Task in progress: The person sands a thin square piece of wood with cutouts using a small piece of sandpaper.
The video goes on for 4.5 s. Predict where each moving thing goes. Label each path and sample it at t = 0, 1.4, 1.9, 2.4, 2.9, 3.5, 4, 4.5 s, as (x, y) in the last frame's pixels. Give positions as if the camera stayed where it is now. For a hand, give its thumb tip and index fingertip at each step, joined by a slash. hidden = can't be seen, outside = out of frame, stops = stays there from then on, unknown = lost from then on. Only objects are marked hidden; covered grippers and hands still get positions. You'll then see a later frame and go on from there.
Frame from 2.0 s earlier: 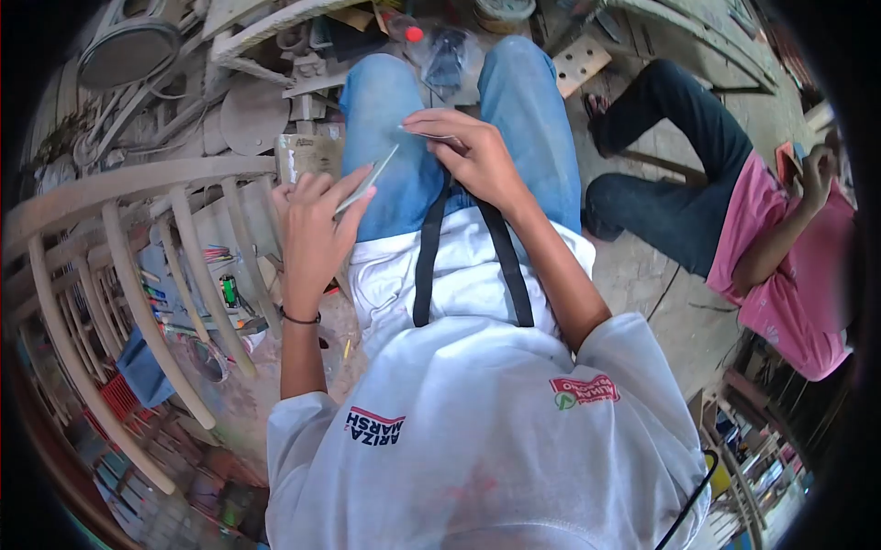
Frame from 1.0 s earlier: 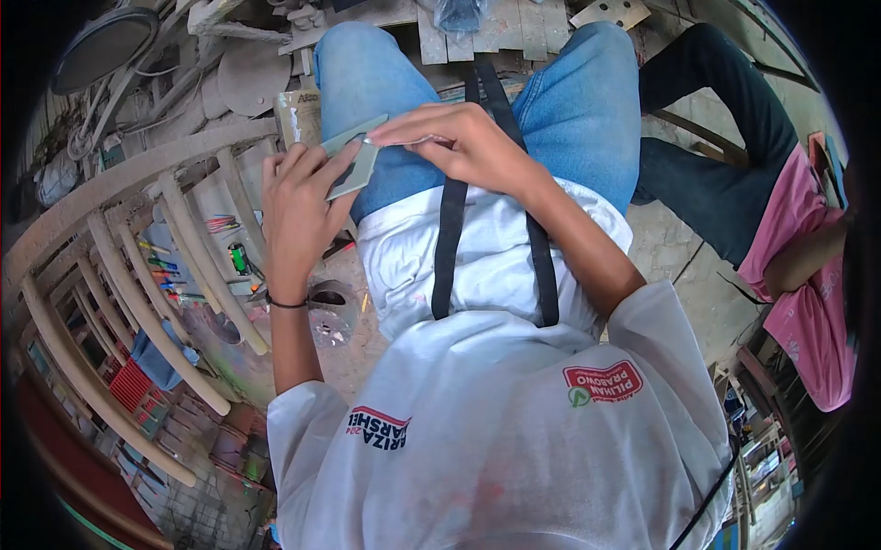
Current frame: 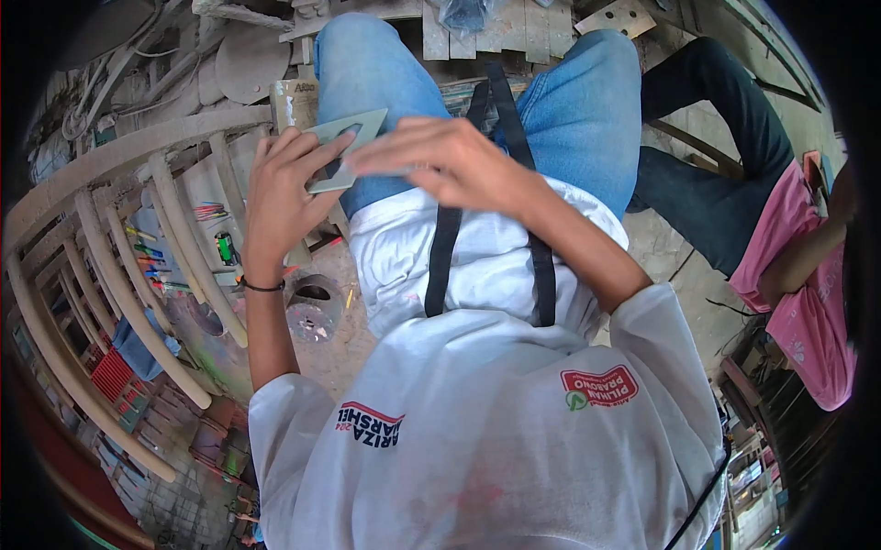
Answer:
green square wooden panel with shape cutouts: (341, 151) (302, 112) (273, 124) (348, 90) (291, 142) (317, 151) (332, 146) (338, 156)
small reddish-brown sandpaper piece: (385, 169) (375, 84) (418, 75) (430, 52) (348, 92) (431, 79) (429, 89) (427, 108)
left hand: (344, 182)/(350, 135) (317, 83)/(304, 109) (213, 76)/(248, 104) (261, 130)/(287, 111) (294, 137)/(302, 111) (303, 154)/(321, 123) (321, 153)/(338, 130) (334, 171)/(341, 140)
right hand: (413, 170)/(359, 166) (401, 102)/(364, 75) (411, 86)/(391, 58) (398, 57)/(388, 30) (358, 132)/(299, 111) (435, 90)/(406, 69) (431, 95)/(400, 76) (434, 112)/(409, 99)

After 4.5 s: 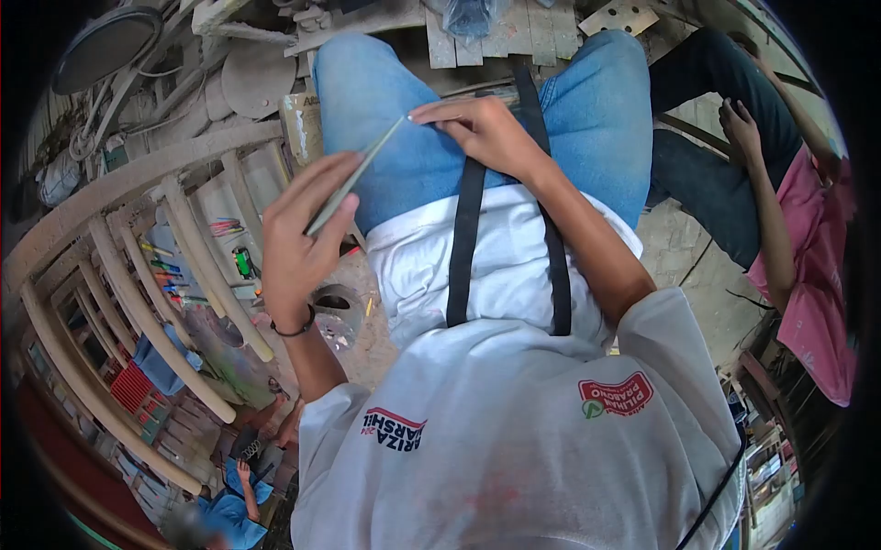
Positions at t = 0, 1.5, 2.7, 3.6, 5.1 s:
green square wooden panel with shape cutouts: (352, 179) (352, 176) (336, 144) (313, 140) (298, 146)
small reddish-brown sandpaper piece: (438, 122) (446, 116) (358, 176) (351, 97) (438, 101)
left hand: (350, 195)/(354, 162) (349, 207)/(353, 163) (322, 152)/(317, 117) (298, 99)/(301, 113) (210, 161)/(249, 143)
right hand: (445, 126)/(418, 114) (450, 127)/(416, 110) (375, 183)/(310, 161) (379, 113)/(330, 76) (415, 110)/(396, 88)

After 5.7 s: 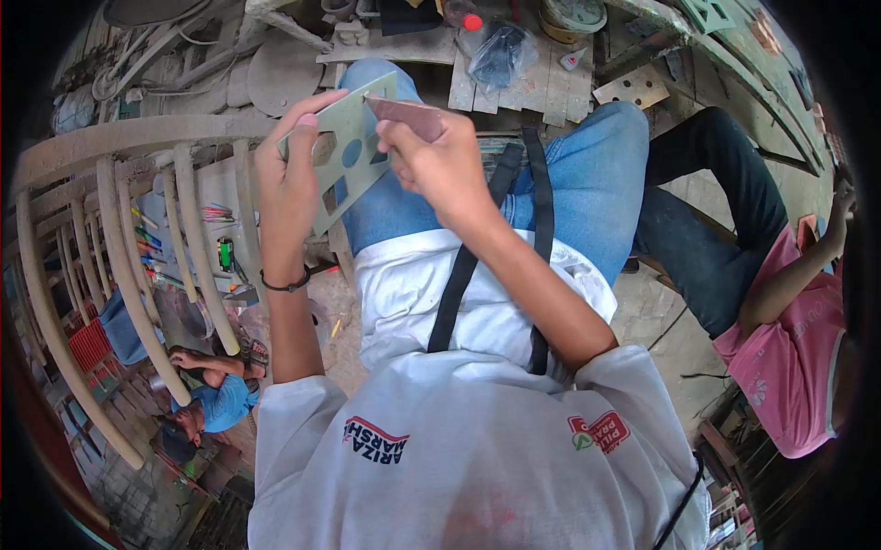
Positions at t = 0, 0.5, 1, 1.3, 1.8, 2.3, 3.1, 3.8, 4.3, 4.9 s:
green square wooden panel with shape cutouts: (350, 153) (356, 141) (366, 138) (371, 134) (371, 135) (368, 132) (370, 126) (354, 136) (354, 128) (366, 105)
small reddish-brown sandpaper piece: (406, 118) (404, 130) (413, 123) (414, 128) (409, 143) (409, 142) (414, 132) (393, 139) (394, 163) (397, 148)
left hand: (310, 111)/(344, 97) (321, 92)/(350, 81) (345, 90)/(366, 84) (353, 85)/(370, 80) (353, 80)/(372, 78) (349, 80)/(368, 76) (354, 70)/(373, 71) (350, 183)/(353, 160) (334, 116)/(352, 104) (349, 66)/(377, 64)
right hand: (382, 135)/(369, 132) (386, 132)/(371, 127) (395, 125)/(384, 109) (399, 122)/(388, 106) (397, 138)/(387, 121) (391, 130)/(380, 115) (392, 129)/(386, 146) (406, 151)/(382, 122) (385, 166)/(370, 149) (394, 157)/(381, 142)

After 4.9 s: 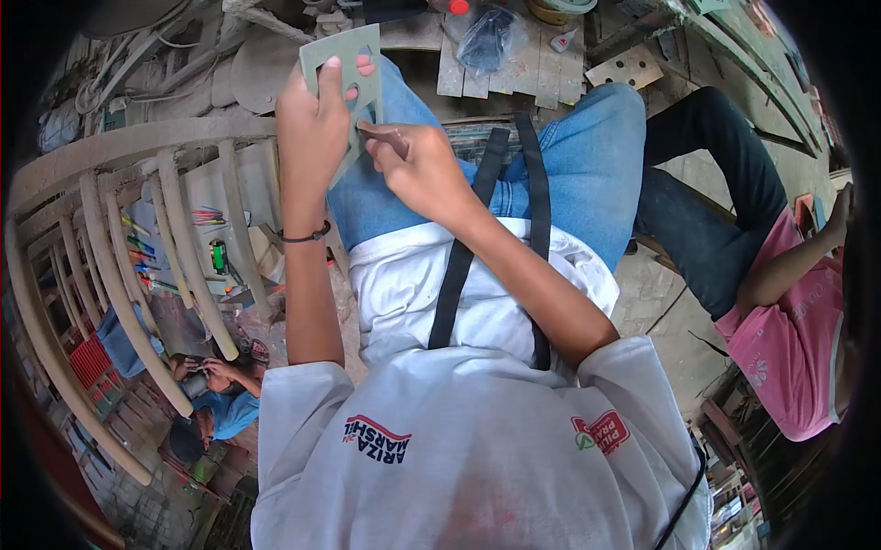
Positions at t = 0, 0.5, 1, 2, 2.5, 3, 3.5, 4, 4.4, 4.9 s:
green square wooden panel with shape cutouts: (350, 96) (327, 82) (321, 119) (326, 113) (303, 126) (322, 127) (339, 113) (335, 118) (296, 139) (309, 177)
small reddish-brown sandpaper piece: (385, 139) (372, 149) (367, 181) (359, 174) (362, 169) (332, 214) (355, 176) (350, 182) (365, 197) (395, 177)
left hand: (330, 56)/(360, 53) (306, 36)/(335, 35) (306, 68)/(334, 74) (320, 63)/(342, 74) (260, 187)/(289, 133) (261, 98)/(285, 116) (291, 65)/(300, 88) (275, 81)/(294, 96) (234, 135)/(276, 128) (244, 163)/(243, 154)
right hand: (382, 149)/(368, 133) (368, 163)/(351, 145) (384, 187)/(365, 175) (369, 179)/(342, 166) (377, 176)/(352, 164) (346, 222)/(316, 206) (365, 190)/(341, 170) (371, 198)/(330, 176) (357, 212)/(324, 191) (362, 194)/(347, 166)

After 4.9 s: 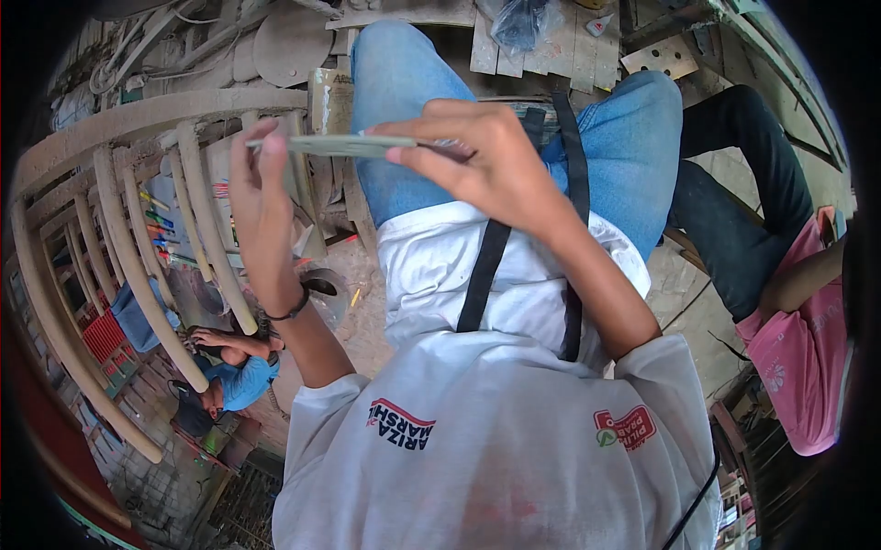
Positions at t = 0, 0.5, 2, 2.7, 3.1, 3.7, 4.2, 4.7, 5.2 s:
green square wooden panel with shape cutouts: (344, 144) (333, 174) (356, 172) (356, 178) (360, 174) (381, 164) (391, 163) (386, 175) (352, 173)
small reddish-brown sandpaper piece: (438, 147) (475, 113) (400, 157) (393, 151) (399, 137) (432, 166) (442, 157) (439, 115) (422, 147)
left hand: (273, 128)/(271, 120) (297, 130)/(325, 118) (327, 123)/(339, 122) (324, 136)/(331, 141) (330, 133)/(334, 134) (366, 130)/(372, 132) (377, 142)/(382, 135) (365, 139)/(372, 135) (281, 121)/(329, 130)
right hand: (402, 164)/(387, 133) (451, 121)/(427, 82) (413, 155)/(375, 139) (372, 158)/(367, 178) (378, 147)/(378, 170) (410, 110)/(405, 128) (422, 104)/(420, 113) (412, 113)/(408, 122) (407, 163)/(379, 136)

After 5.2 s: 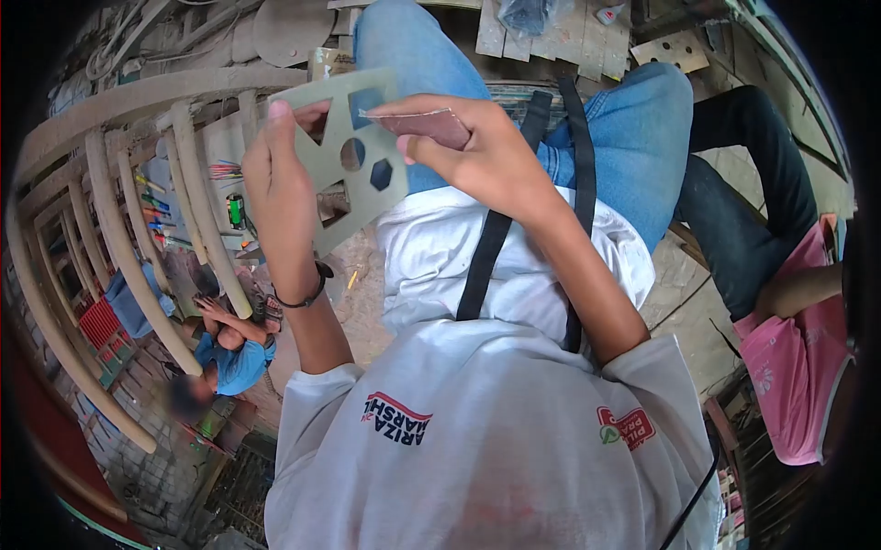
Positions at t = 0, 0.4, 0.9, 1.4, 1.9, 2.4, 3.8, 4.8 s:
green square wooden panel with shape cutouts: (350, 154) (373, 136) (372, 134) (366, 136) (370, 114) (379, 109) (338, 68) (352, 84)
small reddish-brown sandpaper piece: (424, 128) (409, 104) (399, 139) (420, 142) (414, 125) (417, 127) (452, 108) (450, 126)
left hand: (274, 100)/(326, 109) (318, 64)/(369, 79) (330, 56)/(375, 67) (296, 53)/(384, 36) (309, 50)/(384, 33) (309, 45)/(387, 28) (351, 101)/(310, 47) (340, 113)/(324, 47)
right hand: (408, 145)/(379, 115) (422, 116)/(385, 91) (402, 146)/(364, 116) (391, 144)/(362, 123) (383, 122)/(356, 135) (389, 129)/(360, 113) (424, 103)/(416, 89) (471, 133)/(432, 103)

